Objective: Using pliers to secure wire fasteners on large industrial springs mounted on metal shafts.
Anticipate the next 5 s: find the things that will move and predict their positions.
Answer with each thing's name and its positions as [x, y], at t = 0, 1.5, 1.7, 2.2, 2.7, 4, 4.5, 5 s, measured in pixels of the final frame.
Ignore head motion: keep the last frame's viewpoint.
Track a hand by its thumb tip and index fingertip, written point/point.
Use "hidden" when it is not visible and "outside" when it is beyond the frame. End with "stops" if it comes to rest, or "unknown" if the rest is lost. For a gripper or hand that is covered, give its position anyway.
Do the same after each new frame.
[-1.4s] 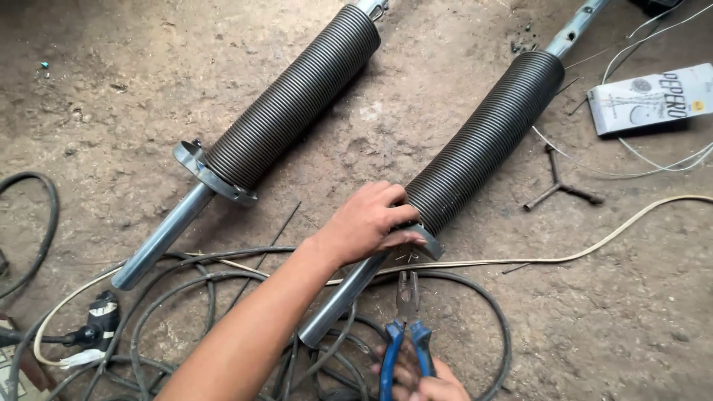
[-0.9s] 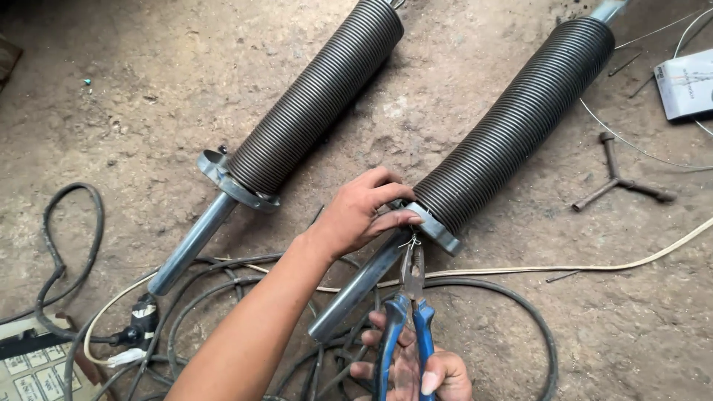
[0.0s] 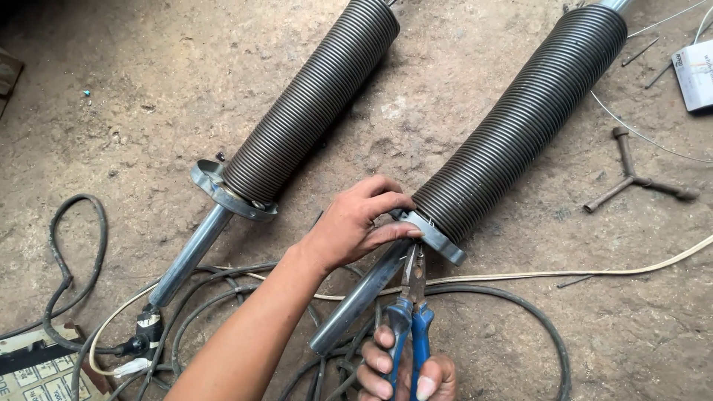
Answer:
blue-handled pliers: [409, 316] [439, 322] [440, 341] [414, 319] [405, 311] hidden hidden [411, 308]
large coil spring on metal shaft: [518, 128] [519, 119] [517, 121] [532, 124] [532, 127] [520, 112] [518, 107] [511, 120]
left hand: [413, 235]/[412, 208] [436, 250]/[428, 221] [432, 248]/[425, 220] [415, 231]/[417, 203] [411, 228]/[412, 199] [410, 215]/[405, 192] [413, 221]/[405, 197] [414, 231]/[415, 204]
right hand: [426, 385]/[389, 336] [440, 390]/[421, 333] [454, 395]/[415, 360] [437, 391]/[379, 339] [424, 380]/[384, 315] unknown

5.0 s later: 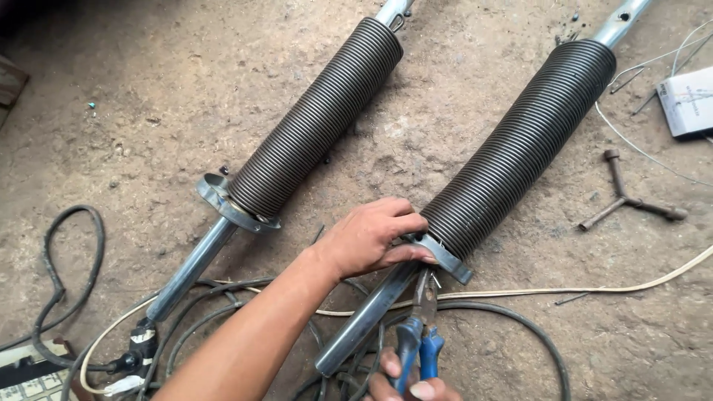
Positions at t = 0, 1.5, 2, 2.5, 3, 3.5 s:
blue-handled pliers: [419, 334] [438, 331] [419, 325] [421, 316] [431, 323] [432, 333]
left hand: [424, 257]/[425, 229] [421, 243]/[419, 216] [417, 238]/[415, 211] [418, 242]/[416, 213] [423, 252]/[419, 222] [424, 264]/[417, 239]
right hand: [421, 387]/[395, 369] [422, 355]/[408, 346] [436, 386]/[388, 334] [427, 379]/[395, 322] [446, 389]/[407, 344] [425, 391]/[408, 347]

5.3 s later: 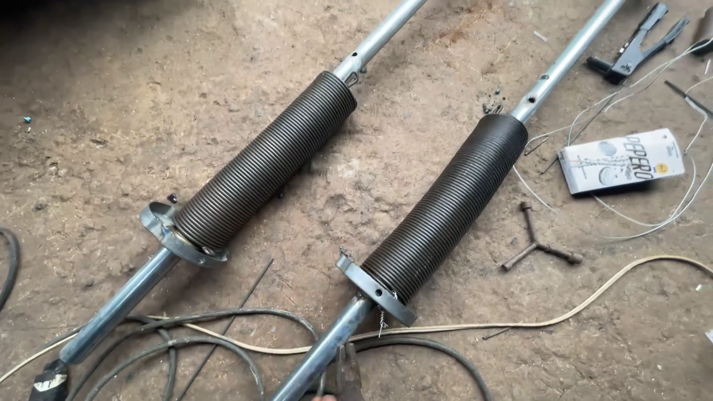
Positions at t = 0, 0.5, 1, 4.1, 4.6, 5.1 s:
blue-handled pliers: hidden hidden outside [359, 390] [361, 394] [365, 398]

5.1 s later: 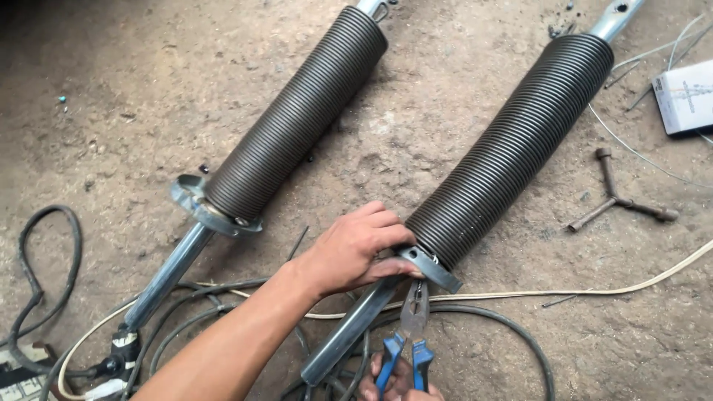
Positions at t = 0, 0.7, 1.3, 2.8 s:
blue-handled pliers: [408, 343] [427, 327] [443, 378] [478, 311]
large coil spring on metal shaft: [513, 154] [499, 159] [482, 159] [484, 161]
left hand: [412, 272]/[409, 244] [417, 273]/[413, 243] [407, 270]/[410, 240] [405, 254]/[412, 239]
right hand: [406, 386]/[375, 365] [418, 360]/[421, 350] outside/[452, 364] [494, 359]/[505, 326]

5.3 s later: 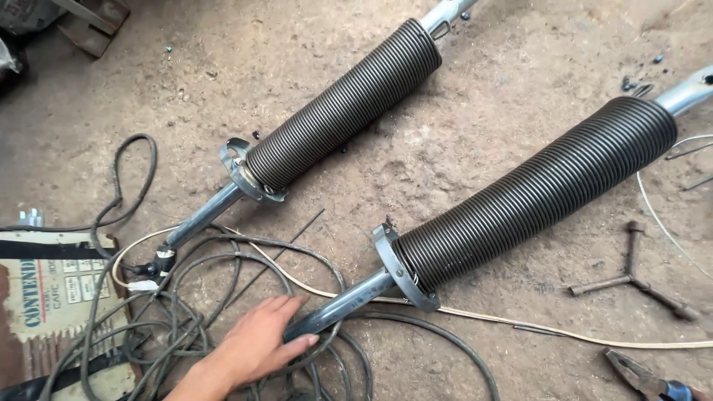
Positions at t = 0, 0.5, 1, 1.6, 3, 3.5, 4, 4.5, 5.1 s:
blue-handled pliers: hidden [521, 332] [453, 299] [452, 305] [582, 363] [610, 364] stops
large coil spring on metal shaft: [535, 195] [533, 187] [513, 194] [509, 197] [556, 193] [592, 238] [595, 216] [572, 215] [575, 195]
left hand: [308, 340]/[302, 298] [329, 327]/[328, 306] [324, 332]/[318, 310] [328, 333]/[318, 307] [360, 326]/[343, 319] [375, 377]/[369, 350] [367, 358]/[365, 337] [391, 281]/[394, 273] [421, 250]/[418, 238]

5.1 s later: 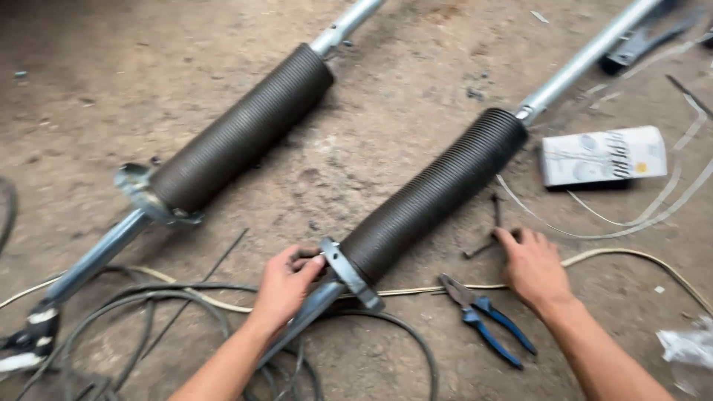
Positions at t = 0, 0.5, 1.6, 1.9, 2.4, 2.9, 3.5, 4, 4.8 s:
blue-handled pliers: [480, 314] [480, 314] [482, 318] [497, 308] [546, 312] [474, 239] [362, 229] [355, 249] [358, 251]
large coil spring on metal shaft: [435, 195] [452, 191] [434, 195] stops
Y-shaped socket wrench: [497, 235] [569, 295] [277, 340] [240, 320] [262, 288] [261, 291] [259, 327] [256, 337] [240, 326]
left hand: [321, 261]/[318, 252] [350, 248]/[351, 235] [281, 366]/[282, 319] [254, 319]/[252, 305] [288, 279]/[289, 279] [293, 285]/[291, 283] [270, 319]/[271, 325] [273, 325]/[280, 330] [261, 322]/[259, 318]
right hand: [516, 265]/[498, 230] [573, 301]/[566, 295] [478, 347]/[477, 287] [504, 348]/[516, 299] [556, 343]/[552, 334] [490, 277]/[488, 265] [407, 245]/[365, 219] [396, 238]/[356, 236] [389, 245]/[369, 247]

